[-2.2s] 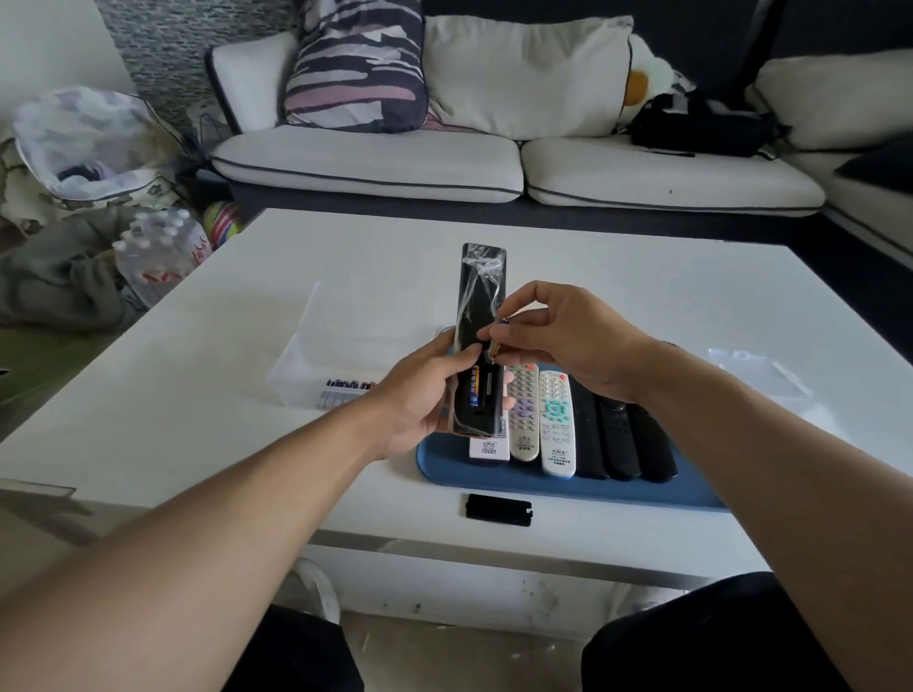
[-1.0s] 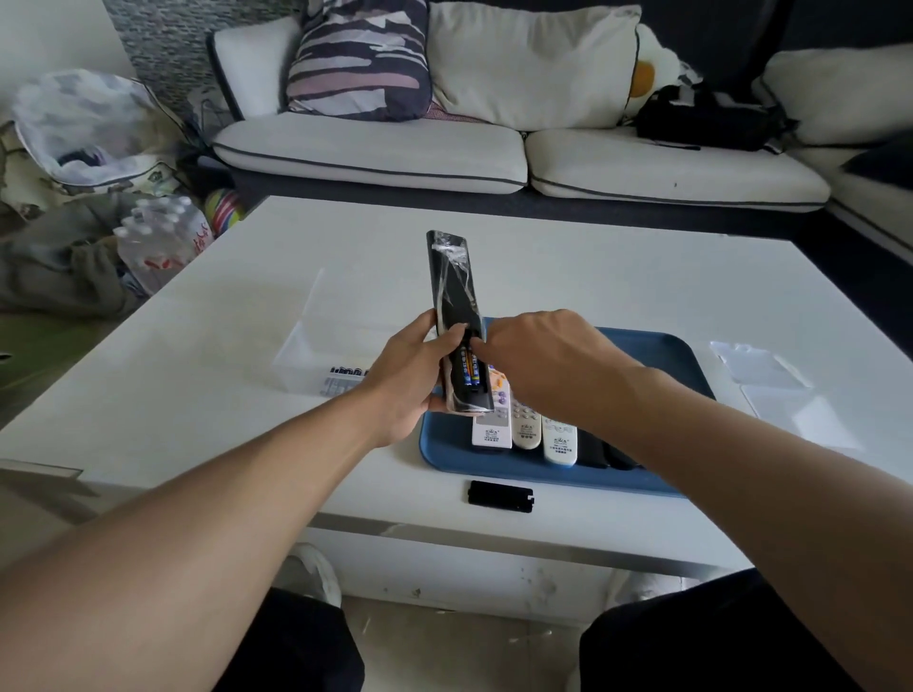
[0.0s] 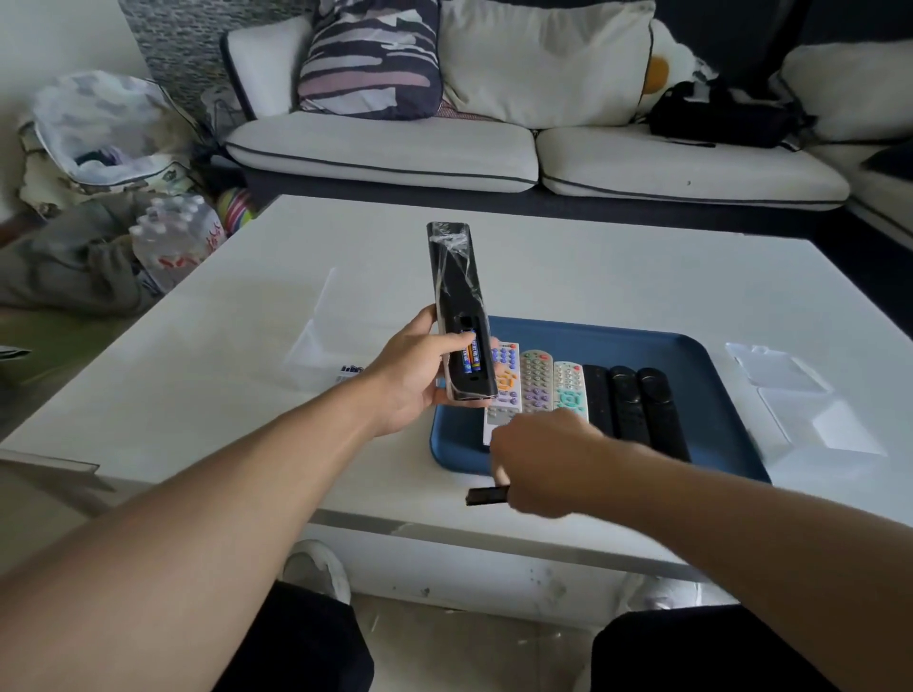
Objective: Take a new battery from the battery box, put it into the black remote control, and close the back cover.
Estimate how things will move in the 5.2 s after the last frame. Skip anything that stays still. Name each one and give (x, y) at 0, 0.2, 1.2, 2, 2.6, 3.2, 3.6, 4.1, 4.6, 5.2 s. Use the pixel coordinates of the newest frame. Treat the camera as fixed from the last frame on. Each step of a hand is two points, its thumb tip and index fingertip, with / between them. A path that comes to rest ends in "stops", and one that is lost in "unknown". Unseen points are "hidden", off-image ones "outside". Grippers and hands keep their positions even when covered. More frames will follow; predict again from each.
black remote control in plastic wrap: (461, 311) (448, 302) (519, 321) (519, 322) (509, 318) (454, 310) (488, 344) (476, 379) (464, 385) (464, 389)
black remote's battery cover: (489, 495) (508, 406) (528, 342) (521, 352) (505, 350) hidden hidden hidden hidden hidden
orange and blue battery: (475, 355) (464, 340) hidden hidden hidden hidden hidden hidden hidden hidden
left hand: (472, 339)/(478, 321) (457, 310)/(466, 306) (505, 326)/(530, 320) (505, 313)/(535, 338) (515, 321)/(522, 324) (511, 317)/(489, 320) (479, 328)/(502, 347) (470, 395)/(485, 398) (451, 416)/(453, 425) (456, 421)/(452, 427)
right hand: (516, 478)/(510, 470) (519, 418)/(512, 420) (533, 348)/(542, 312) (516, 372)/(532, 324) (513, 357)/(568, 359) (478, 385)/(509, 375) (482, 381)/(508, 383) (464, 396)/(489, 410) (479, 424)/(492, 421) (492, 368)/(507, 343)

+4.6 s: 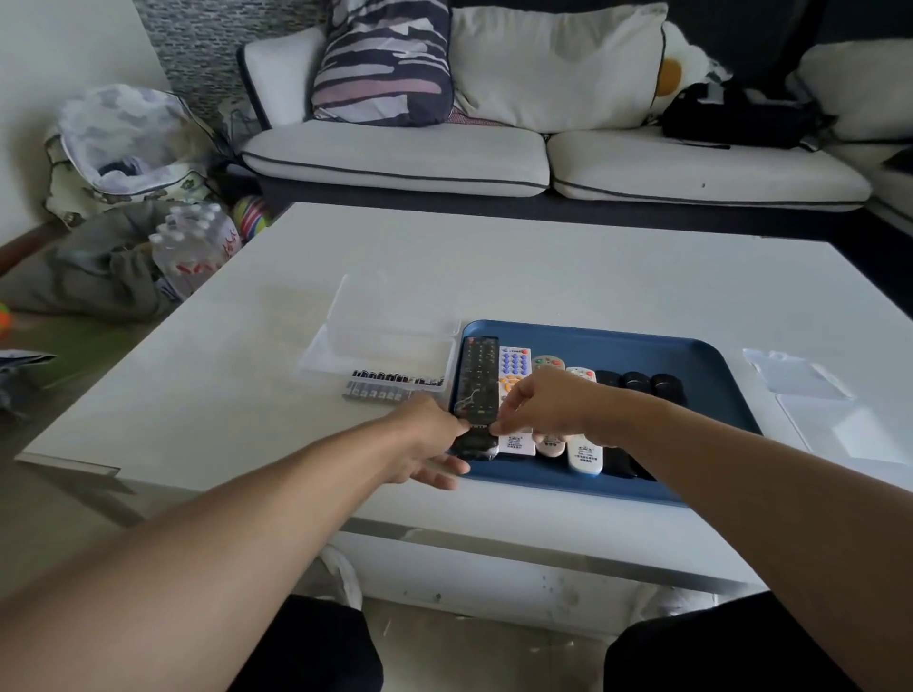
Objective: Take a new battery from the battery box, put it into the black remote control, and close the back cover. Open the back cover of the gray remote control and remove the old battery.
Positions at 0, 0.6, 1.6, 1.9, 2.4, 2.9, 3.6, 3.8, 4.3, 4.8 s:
black remote control in plastic wrap: (476, 392) (481, 398) (472, 435) stops
gray remote control: (515, 388) (515, 388) (508, 412) (507, 403) (510, 348) (479, 342) (452, 339) (451, 338) (454, 336) (461, 344)
pair of old dark batteries: hidden hidden hidden hidden hidden (457, 381) (462, 369) (463, 369) (468, 370) (471, 366)
left hand: (463, 423)/(465, 431) (468, 427)/(464, 433) (477, 443)/(469, 403) (478, 459)/(470, 403) (529, 399)/(505, 381) (458, 349)/(491, 354) (435, 311)/(485, 328) (432, 308)/(486, 320) (439, 311)/(489, 325) (442, 305)/(493, 332)
right hand: (491, 430)/(505, 428) (504, 374)/(519, 349) (495, 389)/(518, 351) (490, 360)/(512, 328) (503, 291)/(528, 284) (478, 344)/(487, 341) (452, 382)/(450, 347) (451, 379)/(451, 347) (450, 414)/(462, 344) (454, 380)/(468, 346)

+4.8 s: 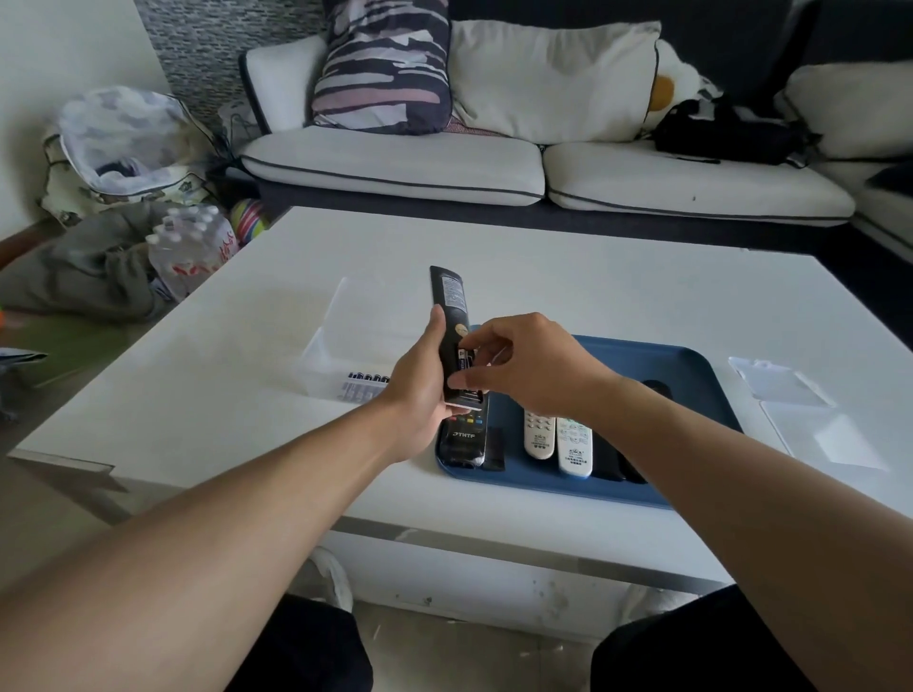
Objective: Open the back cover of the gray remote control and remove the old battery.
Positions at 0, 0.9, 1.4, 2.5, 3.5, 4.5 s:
gray remote control: (455, 338) (471, 342) (472, 355) (472, 375) (720, 347) (640, 360)
pair of old dark batteries: (465, 368) (463, 387) hidden hidden (807, 437) hidden
left hand: (438, 309)/(487, 336) (460, 337)/(490, 349) (462, 348)/(492, 365) (457, 348)/(484, 381) (646, 336)/(672, 365) (587, 347)/(599, 362)
right hand: (448, 381)/(462, 349) (468, 395)/(462, 393) (461, 413)/(450, 409) (491, 320)/(483, 331) (790, 414)/(788, 417) (680, 375)/(684, 369)

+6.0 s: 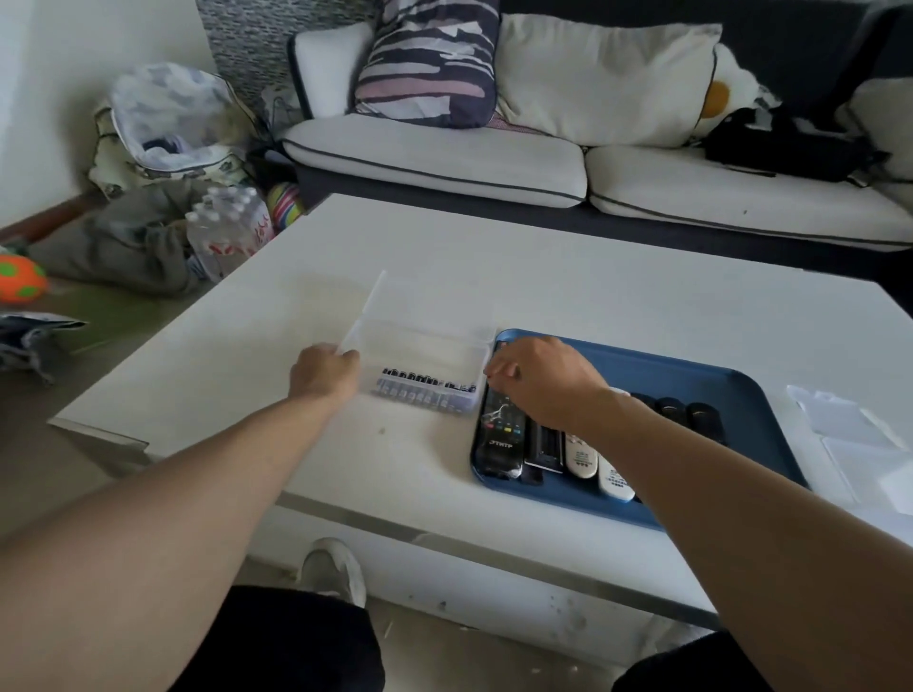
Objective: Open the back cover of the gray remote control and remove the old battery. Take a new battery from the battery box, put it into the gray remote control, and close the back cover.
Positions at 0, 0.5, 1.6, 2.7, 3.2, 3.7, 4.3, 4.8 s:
gray remote control: (545, 435) (545, 435) (545, 435) (580, 416) (594, 405) (582, 353) (567, 355) (584, 367)
clear plastic battery box: (417, 357) (428, 332) (421, 352) stops
dark purple battery: hidden hidden (420, 299) hidden hidden hidden (600, 393) (595, 381)
dark purple battery: hidden hidden (425, 307) hidden hidden hidden (618, 404) (633, 398)
left hand: (348, 357)/(344, 368) (351, 325)/(353, 319) (337, 346)/(351, 361) (507, 364)/(513, 353) (511, 347)/(516, 349) (541, 336)/(549, 371) (538, 343)/(546, 358) (554, 354)/(559, 371)
right hand: (496, 372)/(485, 376) (416, 355)/(388, 362) (424, 300)/(415, 297) (552, 461)/(551, 450) (549, 429)/(552, 418) (546, 413)/(545, 404) (592, 378)/(579, 379) (590, 368)/(584, 372)

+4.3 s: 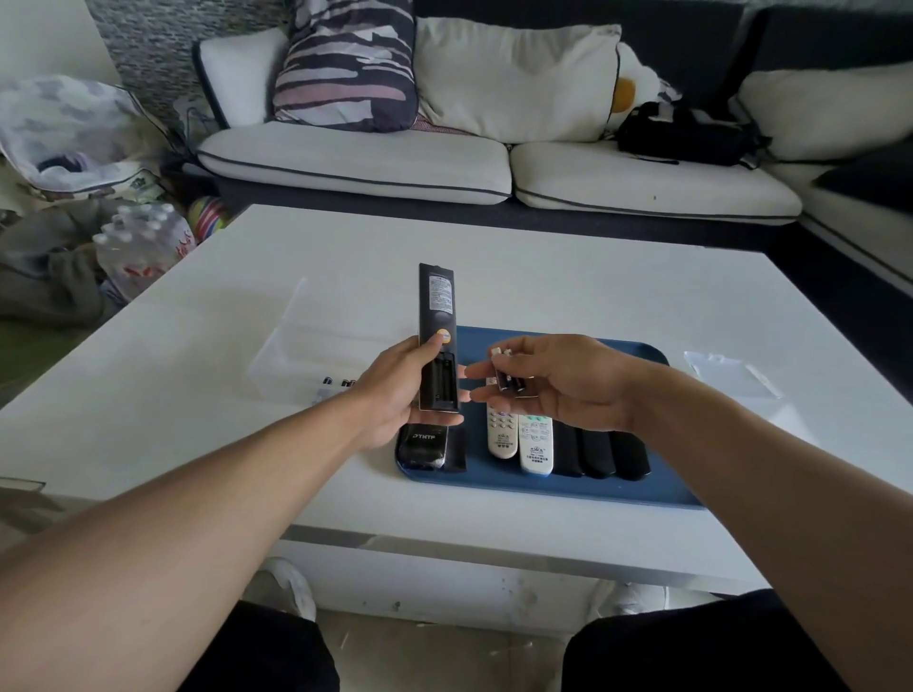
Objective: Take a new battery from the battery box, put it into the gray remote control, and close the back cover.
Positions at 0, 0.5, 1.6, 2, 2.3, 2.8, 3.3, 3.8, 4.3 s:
gray remote control: (438, 338) (453, 347) (472, 347) (472, 345) (462, 339) (450, 333) (453, 335) (445, 329) (447, 326)
dark purple battery: (502, 374) (497, 363) (472, 392) (472, 388) (466, 381) (461, 377) stops
dark purple battery: (519, 382) (532, 376) hidden hidden hidden (514, 356) (500, 353) (484, 356) (478, 369)
left hand: (447, 334)/(459, 347) (461, 343)/(472, 358) (482, 356)/(503, 368) (483, 359)/(501, 364) (471, 358)/(488, 358) (463, 355)/(474, 352) (465, 350)/(475, 351) (469, 353)/(474, 347) (478, 351)/(477, 344)
right hand: (494, 361)/(483, 363) (491, 352)/(486, 356) (461, 375)/(505, 368) (463, 367)/(501, 369) (503, 345)/(515, 364) (509, 366)/(515, 358) (503, 348)/(500, 342) (490, 364)/(499, 356) (471, 388)/(496, 384)

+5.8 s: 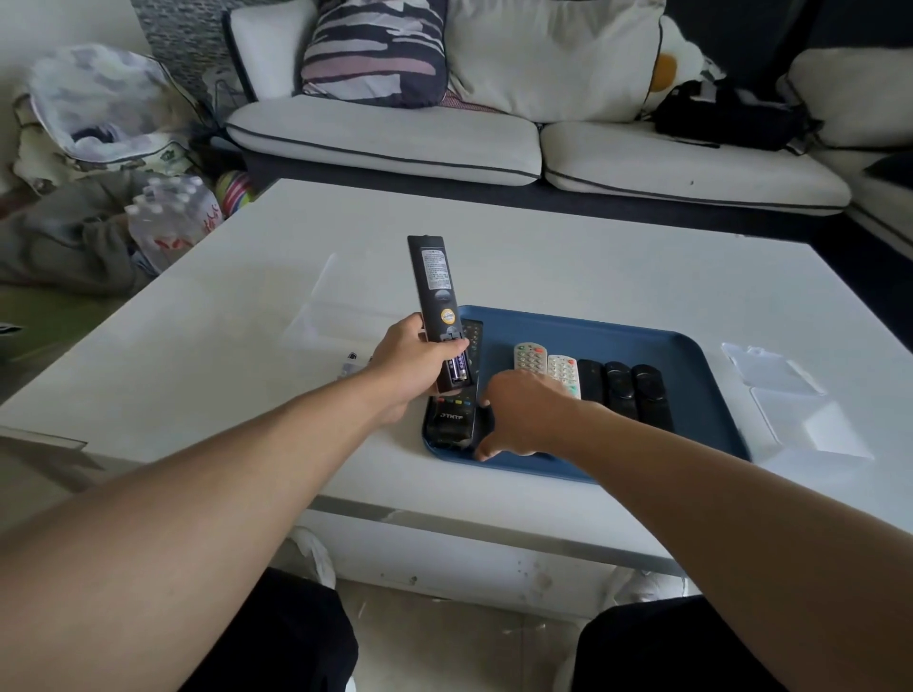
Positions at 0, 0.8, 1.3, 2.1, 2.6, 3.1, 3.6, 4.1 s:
gray remote control: (442, 311) (450, 298) (442, 281) (435, 271) (429, 269) (441, 271) (445, 266) (444, 296)
gray remote's dark battery cover: (482, 432) (478, 345) (477, 334) (460, 327) (453, 322) (458, 319) (452, 309) (456, 333)
left hand: (475, 341)/(460, 328) (481, 315)/(481, 312) (484, 308)/(474, 305) (486, 315)/(466, 290) (472, 314)/(458, 287) (462, 293)/(471, 292) (419, 242)/(463, 262) (422, 267)/(471, 289)
right hand: (473, 454)/(482, 406) (482, 365)/(476, 310) (470, 343)/(496, 338) (474, 335)/(497, 338) (468, 337)/(487, 342) (459, 335)/(466, 336) (450, 326)/(453, 354) (464, 342)/(469, 379)

